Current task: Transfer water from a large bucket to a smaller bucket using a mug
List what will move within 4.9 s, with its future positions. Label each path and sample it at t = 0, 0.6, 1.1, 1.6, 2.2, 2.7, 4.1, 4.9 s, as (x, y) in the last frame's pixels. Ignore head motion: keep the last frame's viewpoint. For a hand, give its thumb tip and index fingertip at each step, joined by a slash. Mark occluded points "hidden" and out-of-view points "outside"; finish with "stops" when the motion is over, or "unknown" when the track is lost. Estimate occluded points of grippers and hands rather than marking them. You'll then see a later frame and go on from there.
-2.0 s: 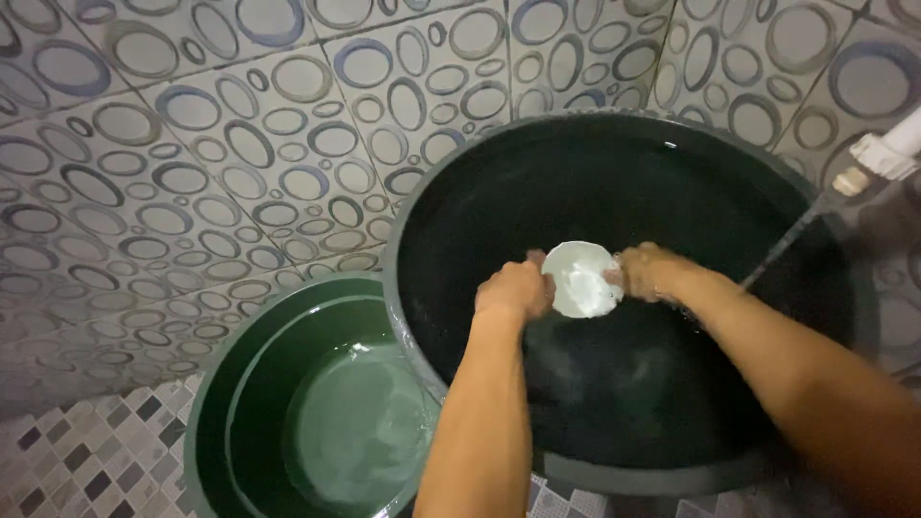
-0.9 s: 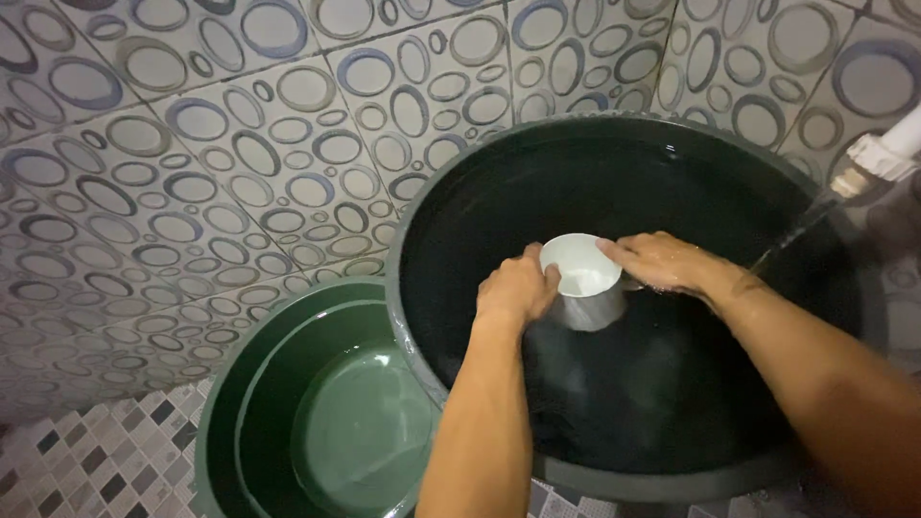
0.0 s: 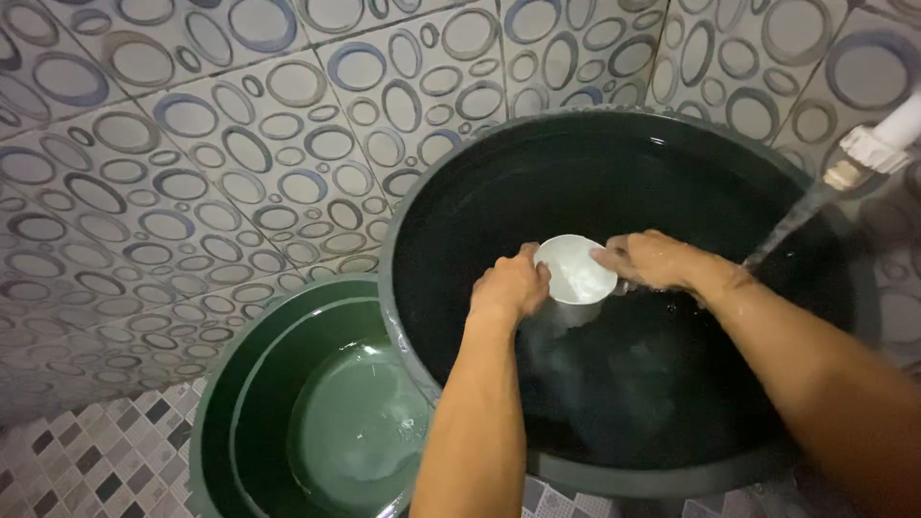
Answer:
white plastic mug: (576, 278) (578, 278) (578, 268) (573, 270) (574, 280) (575, 296) (293, 221) (236, 327)
left hand: (541, 266)/(535, 250) (543, 269)/(536, 257) (594, 285)/(534, 227) (575, 302)/(555, 265) (533, 249)/(513, 244) (512, 275)/(503, 268) (289, 402)/(292, 398) (310, 414)/(314, 411)
right hand: (593, 254)/(611, 269) (603, 283)/(622, 272) (626, 283)/(611, 258) (630, 280)/(605, 248) (644, 299)/(594, 247) (597, 277)/(596, 276) (342, 162)/(343, 171) (250, 288)/(272, 294)

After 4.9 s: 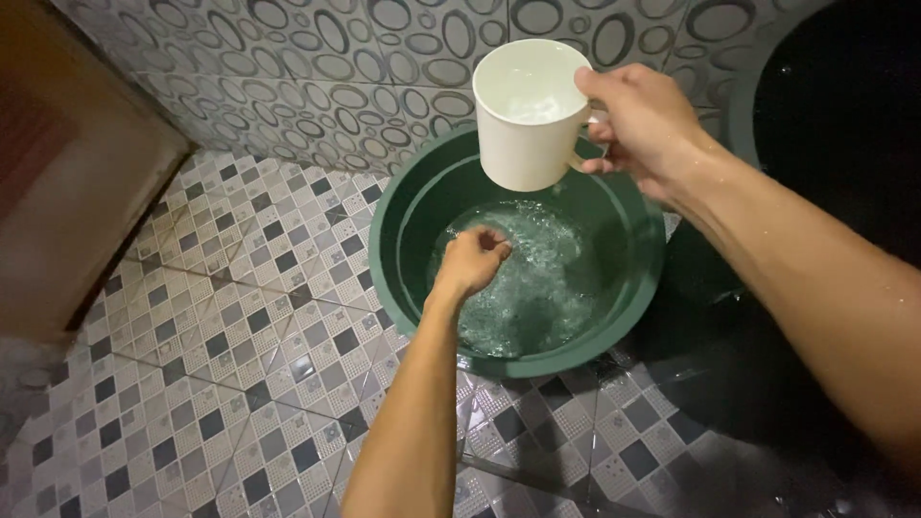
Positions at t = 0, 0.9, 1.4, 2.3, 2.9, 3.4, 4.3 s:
white plastic mug: (531, 115) (567, 124) (580, 105) (587, 89) (601, 77) (606, 70) (607, 62)
left hand: (506, 248)/(505, 248) (482, 294)/(482, 293) (487, 289)/(486, 291) (482, 297)/(481, 296) (478, 305)/(476, 308) stops
right hand: (579, 70)/(585, 91) (597, 86)/(616, 87) (624, 74)/(634, 68) (627, 56)/(643, 49) (640, 47)/(657, 42) (641, 44)/(660, 38) (633, 48)/(659, 30)

